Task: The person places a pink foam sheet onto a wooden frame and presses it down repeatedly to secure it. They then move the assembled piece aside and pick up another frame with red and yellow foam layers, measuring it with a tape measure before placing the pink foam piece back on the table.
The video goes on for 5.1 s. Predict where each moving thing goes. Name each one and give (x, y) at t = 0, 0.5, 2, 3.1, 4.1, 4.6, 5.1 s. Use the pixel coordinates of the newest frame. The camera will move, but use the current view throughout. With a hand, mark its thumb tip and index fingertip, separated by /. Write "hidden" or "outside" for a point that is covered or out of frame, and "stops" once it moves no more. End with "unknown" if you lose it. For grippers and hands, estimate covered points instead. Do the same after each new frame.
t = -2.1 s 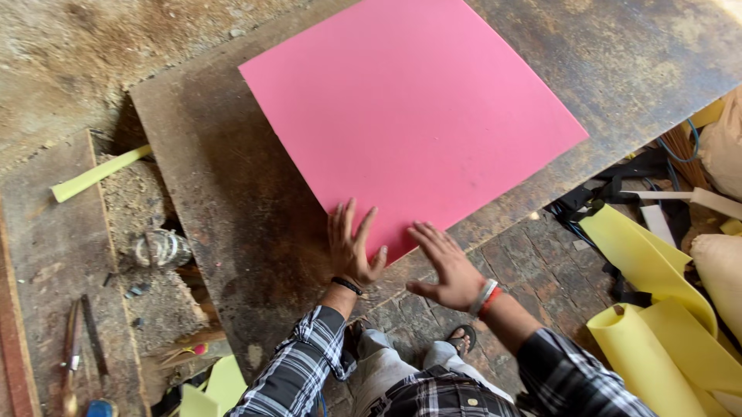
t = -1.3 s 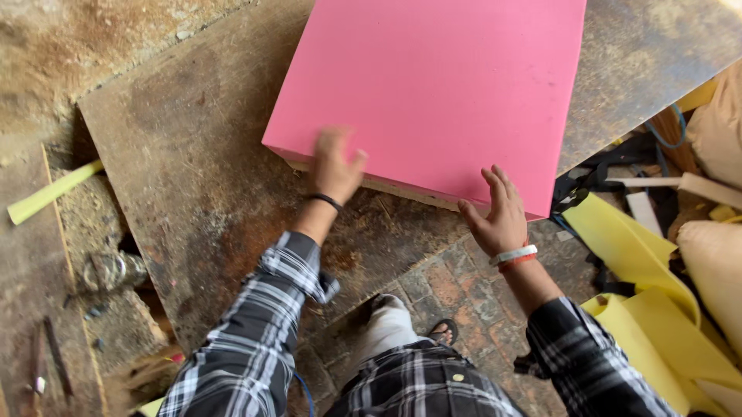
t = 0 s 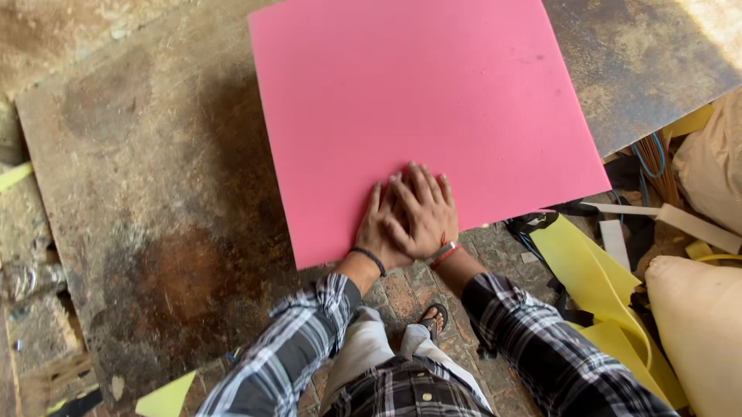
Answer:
wooden frame topped with pink foam: (417, 114) (417, 114) (417, 114) (417, 114) (417, 114) (426, 96) (470, 54)
left hand: (429, 235)/(422, 181) (427, 241)/(423, 205) (517, 178)/(508, 147) (379, 202)/(370, 163) (368, 208)/(351, 172) (332, 206)/(306, 182) (480, 214)/(460, 192)
right hand: (387, 221)/(399, 176) (395, 242)/(401, 201) (531, 152)/(550, 119) (385, 194)/(389, 152) (393, 196)/(395, 158) (449, 207)/(473, 164) (563, 93)/(568, 56)

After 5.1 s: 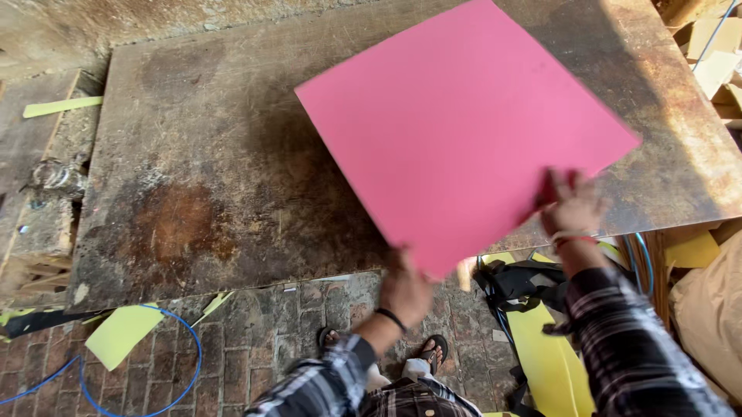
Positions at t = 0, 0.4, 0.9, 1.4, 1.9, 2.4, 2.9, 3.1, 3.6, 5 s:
wooden frame topped with pink foam: (458, 133) (532, 137) (537, 134) (426, 142) (425, 137) (421, 142) (421, 142) (421, 142) (421, 142) (417, 137)
left hand: (423, 268)/(412, 242) (416, 191)/(410, 177) (417, 163)/(381, 129) (365, 232)/(313, 220) (372, 243)/(355, 211) (366, 240)/(356, 213) (446, 209)/(436, 180) (448, 220)/(439, 194) (453, 221)/(446, 200) (477, 234)/(472, 200)
right hand: (542, 194)/(552, 164) (484, 212)/(515, 183) (578, 220)/(645, 240) (514, 156)/(554, 132) (381, 230)/(391, 187) (384, 230)/(393, 188) (445, 205)/(443, 163) (445, 212)/(447, 174) (448, 210)/(447, 179) (523, 159)/(548, 138)

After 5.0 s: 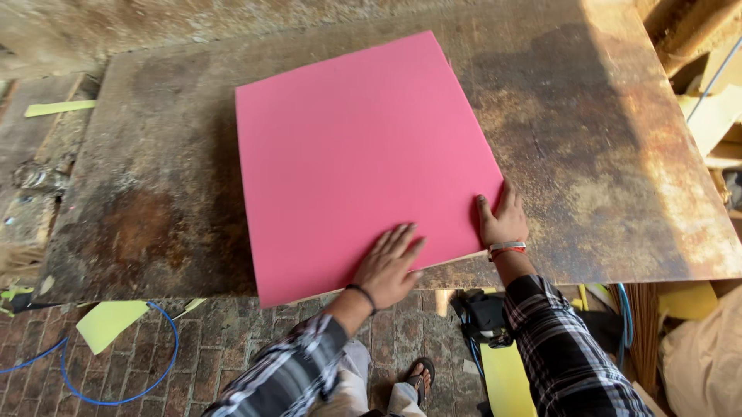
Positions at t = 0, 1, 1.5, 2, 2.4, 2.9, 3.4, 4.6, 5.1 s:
wooden frame topped with pink foam: (365, 168) (353, 174) (363, 186) (352, 153) (351, 159) (352, 169) stops
left hand: (419, 270)/(419, 235) (312, 184)/(317, 153) (308, 110)/(292, 91) (268, 185)/(251, 179) (274, 229)/(255, 225) (349, 259)/(346, 217) (342, 284)/(345, 250) (422, 297)/(454, 249) (425, 296)/(455, 251)
right hand: (479, 196)/(508, 177) (273, 272)/(313, 221) (278, 280)/(304, 226) (387, 287)/(384, 221) (449, 254)/(427, 194) (323, 237)/(344, 202) (310, 267)/(325, 234) (439, 255)/(470, 232) (463, 228)/(497, 217)

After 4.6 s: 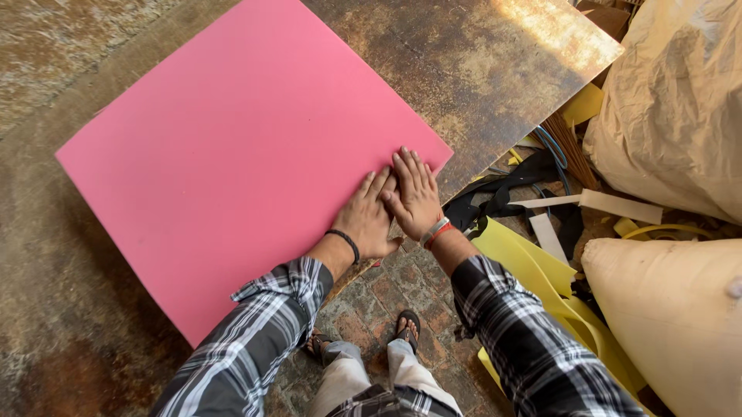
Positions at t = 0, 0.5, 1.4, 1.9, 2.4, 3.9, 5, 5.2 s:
wooden frame topped with pink foam: (249, 164) (249, 164) (253, 167) (268, 158) (280, 160) (371, 154) (395, 137) (395, 137)
left hand: (397, 241)/(395, 179) (400, 238)/(397, 180) (373, 237)/(362, 200) (261, 280)/(243, 248) (288, 283)/(278, 254) (254, 292)/(260, 279) (370, 258)/(369, 250) (365, 260)/(365, 250)
right hand: (387, 193)/(399, 155) (391, 155)/(412, 126) (412, 103)/(433, 105) (284, 225)/(299, 169) (215, 338)/(203, 292) (396, 285)/(370, 243) (385, 259)/(389, 267) (380, 253)/(388, 265)

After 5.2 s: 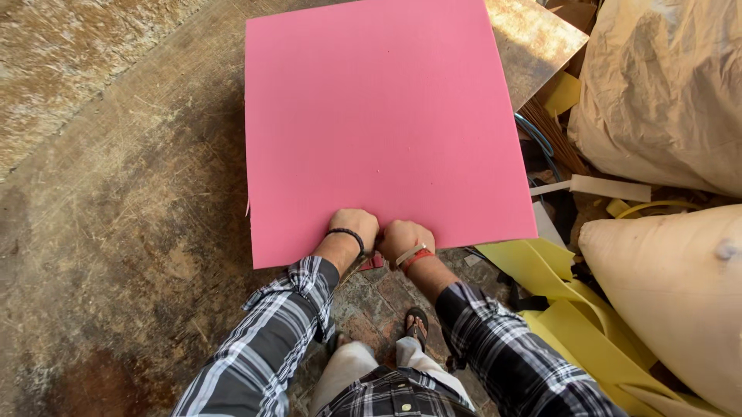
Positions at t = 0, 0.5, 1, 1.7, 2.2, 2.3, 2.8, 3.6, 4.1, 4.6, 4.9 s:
wooden frame topped with pink foam: (380, 130) (376, 136) (373, 136) (373, 132) (386, 115) (389, 116) (394, 124) (392, 116) (392, 116) (392, 116) (384, 121)
left hand: (364, 248)/(363, 239) (370, 265)/(356, 251) (376, 266)/(352, 264) (360, 251)/(345, 244) (326, 232)/(318, 202) (308, 224)/(292, 193) (319, 205)/(304, 173) (327, 238)/(319, 202) (324, 244)/(318, 207) (329, 222)/(313, 184) (321, 220)/(301, 183)
right hand: (377, 239)/(386, 250) (404, 244)/(415, 264) (495, 202)/(496, 225) (489, 185)/(496, 219) (505, 177)/(508, 213) (510, 182)/(512, 214) (293, 208)/(304, 169) (280, 267)/(280, 244) (276, 250)/(279, 237) (317, 215)/(323, 178) (434, 154)/(465, 116)

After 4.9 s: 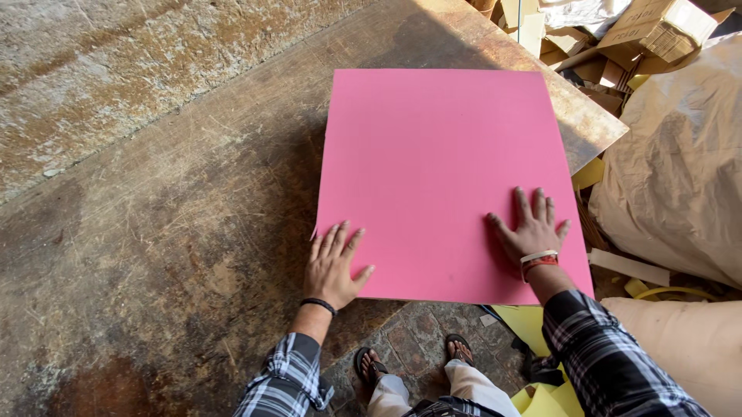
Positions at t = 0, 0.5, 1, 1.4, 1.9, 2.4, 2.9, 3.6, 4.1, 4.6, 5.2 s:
wooden frame topped with pink foam: (446, 180) (442, 177) (304, 210) (278, 202) (278, 202) (278, 202) (275, 205) (194, 280) (194, 280) (194, 280) (150, 301)
left hand: (371, 263)/(357, 224) (434, 290)/(396, 261) (333, 285)/(297, 271) (321, 263)/(298, 243) (355, 276)/(329, 257) (343, 261)/(322, 241) (317, 277)/(261, 285) (313, 298)/(284, 279) (323, 302)/(292, 281) (317, 301)/(284, 277) (223, 402)/(204, 370)
right hand: (488, 216)/(518, 186) (513, 186)/(542, 163) (376, 306)/(371, 297) (324, 265)/(300, 238) (343, 283)/(322, 253) (344, 252)/(327, 222) (372, 208)/(392, 212) (263, 345)/(235, 325) (300, 347)/(268, 336) (272, 301)/(257, 289) (276, 277)/(273, 234)

